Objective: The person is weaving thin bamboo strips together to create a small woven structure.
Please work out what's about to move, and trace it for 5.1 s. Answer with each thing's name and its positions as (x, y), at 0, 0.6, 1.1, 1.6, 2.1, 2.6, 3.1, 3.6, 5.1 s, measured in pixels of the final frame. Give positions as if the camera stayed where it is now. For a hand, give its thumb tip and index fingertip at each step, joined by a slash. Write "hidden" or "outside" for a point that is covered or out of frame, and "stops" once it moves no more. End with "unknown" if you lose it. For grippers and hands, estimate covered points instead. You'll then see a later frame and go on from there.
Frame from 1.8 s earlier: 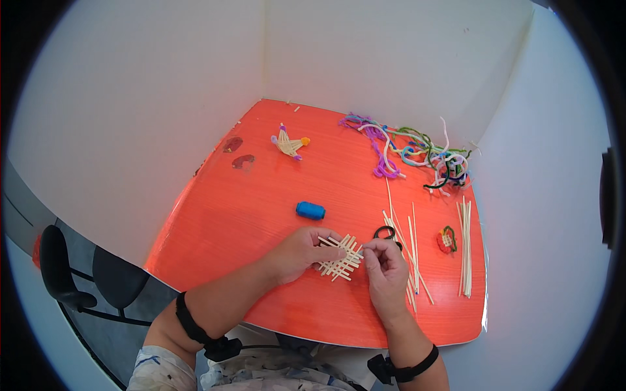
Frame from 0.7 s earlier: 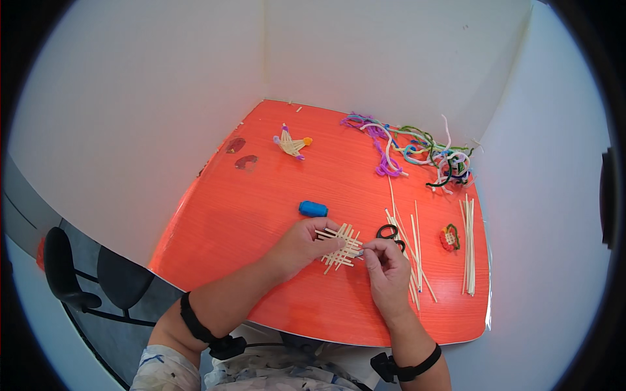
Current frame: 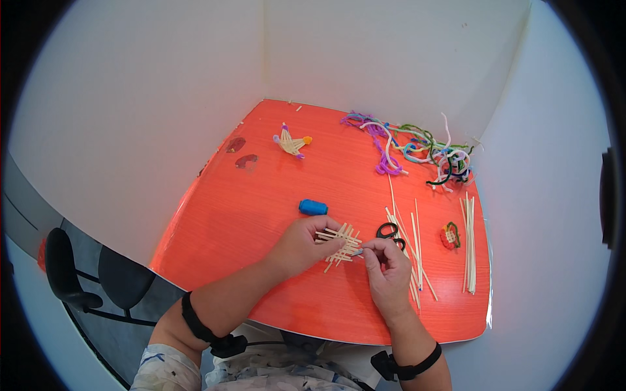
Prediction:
woven bamboo strip lattice: (339, 245) (342, 245) (344, 246) (347, 252) (349, 256) (349, 253) (348, 229) (351, 228) (346, 250)
left hand: (343, 242)/(342, 237) (347, 248)/(338, 242) (349, 250)/(338, 247) (350, 247)/(347, 249) (349, 248)/(348, 254) (349, 247)/(349, 248) (338, 226)/(335, 227) (335, 221)/(335, 225) (340, 244)/(338, 243)

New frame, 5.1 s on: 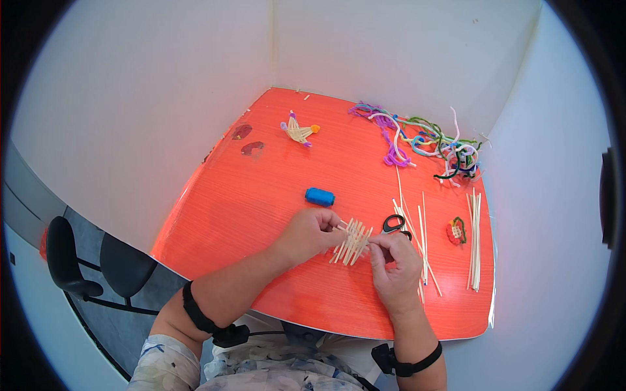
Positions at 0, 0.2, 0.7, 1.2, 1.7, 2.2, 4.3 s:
woven bamboo strip lattice: (352, 241) (349, 249) (346, 258) (344, 263) (347, 268) (347, 269) (343, 217)
blue thread spool: (320, 196) (320, 196) (325, 202) (328, 206) (331, 208) stops
left hand: (346, 234)/(344, 233) (344, 240)/(341, 240) (340, 253)/(337, 251) (341, 259)/(339, 254) (343, 264)/(347, 256) (349, 265)/(353, 256) (334, 211)/(331, 210)

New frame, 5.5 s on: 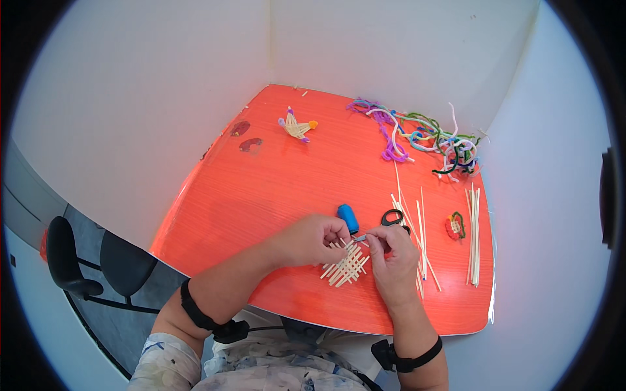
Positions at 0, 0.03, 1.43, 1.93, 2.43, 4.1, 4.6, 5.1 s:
woven bamboo strip lattice: (345, 263) (344, 264) (343, 212) (346, 250) (340, 265) (344, 217) (346, 231) (348, 239)
blue thread spool: (348, 218) (349, 219) (314, 236) hidden hidden hidden hidden hidden
left hand: (345, 254)/(345, 247) (345, 257)/(344, 249) (331, 200)/(327, 202) (341, 235)/(338, 230) (340, 258)/(339, 251) (332, 206)/(328, 205) (335, 216)/(332, 213) (340, 226)/(338, 223)
right hand: (370, 238)/(374, 234) (370, 238)/(374, 234) (357, 250)/(359, 246) (367, 242)/(371, 238) (364, 243)/(365, 239) (357, 256)/(359, 249) (360, 252)/(363, 247) (358, 256)/(360, 249)

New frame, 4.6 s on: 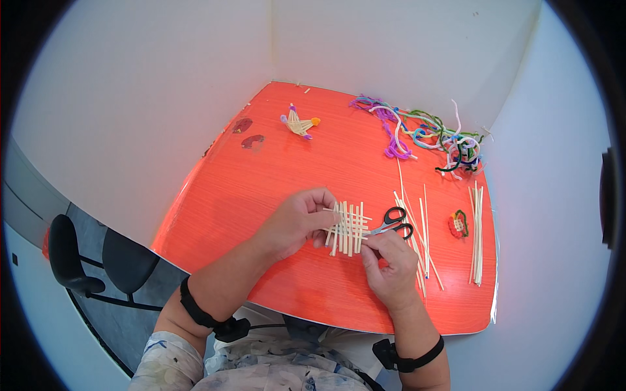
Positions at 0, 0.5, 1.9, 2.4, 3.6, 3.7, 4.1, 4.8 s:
woven bamboo strip lattice: (348, 228) (350, 236) (342, 242) (341, 215) (344, 252) (344, 250) (343, 225) (344, 215)
blue thread spool: hidden hidden (344, 220) (353, 245) stops
left hand: (338, 213)/(335, 210) (342, 223)/(341, 220) (340, 237)/(338, 231) (333, 205)/(329, 203) (343, 244)/(341, 238) (343, 241)/(341, 236) (337, 216)/(333, 212) (335, 205)/(331, 203)
right hand: (363, 249)/(366, 244) (360, 254)/(362, 247) (367, 242)/(371, 237) (361, 248)/(364, 242) (375, 235)/(377, 233) (377, 235)/(379, 233) (367, 245)/(368, 240) (364, 246)/(365, 240)

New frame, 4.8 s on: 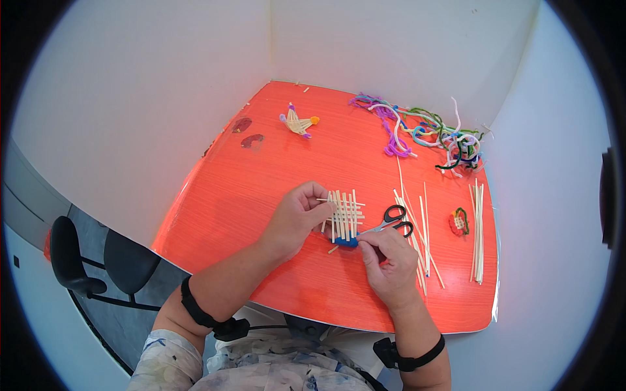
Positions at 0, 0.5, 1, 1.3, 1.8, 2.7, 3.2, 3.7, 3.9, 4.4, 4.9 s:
woven bamboo strip lattice: (343, 214) (348, 216) (355, 230) (351, 218) (354, 221) (362, 221) (365, 219) (370, 222) stops
left hand: (334, 203)/(330, 201) (335, 205)/(333, 201) (345, 222)/(353, 209) (340, 210)/(344, 202) (343, 213)/(343, 207) (348, 215)/(355, 199) (341, 224)/(355, 192) (348, 226)/(359, 191) (349, 224)/(359, 191) (350, 224)/(362, 196) (348, 223)/(360, 198)
right hand: (363, 245)/(364, 238) (363, 243)/(365, 240) (365, 243)/(368, 227) (353, 252)/(371, 213) (351, 252)/(376, 211) (361, 246)/(383, 211) (363, 244)/(387, 211) (366, 244)/(391, 211) (367, 244)/(392, 212) stops

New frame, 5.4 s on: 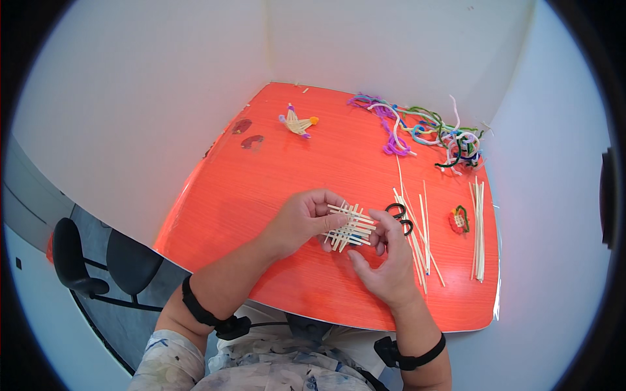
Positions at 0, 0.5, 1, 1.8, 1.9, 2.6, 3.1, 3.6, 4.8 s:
woven bamboo strip lattice: (349, 226) (350, 233) (352, 239) (340, 209) (338, 208) (343, 218) (339, 210) (348, 236) (347, 216)
blue thread spool: (353, 238) (353, 238) (353, 238) (353, 238) (353, 238) (353, 238) (353, 238) (353, 238) (354, 252)
left hand: (345, 217)/(346, 211) (347, 223)/(345, 216) (349, 232)/(347, 224) (337, 201)/(332, 197) (335, 199)/(330, 195) (339, 211)/(332, 204) (335, 202)/(329, 197) (347, 232)/(342, 221) (340, 206)/(340, 203)
right hand: (355, 253)/(371, 215) (380, 233)/(381, 230) (385, 230)/(386, 227) (358, 244)/(357, 236) (357, 245)/(356, 236) (357, 247)/(357, 238) (354, 249)/(357, 243) (369, 240)/(373, 235) (360, 241)/(361, 234)

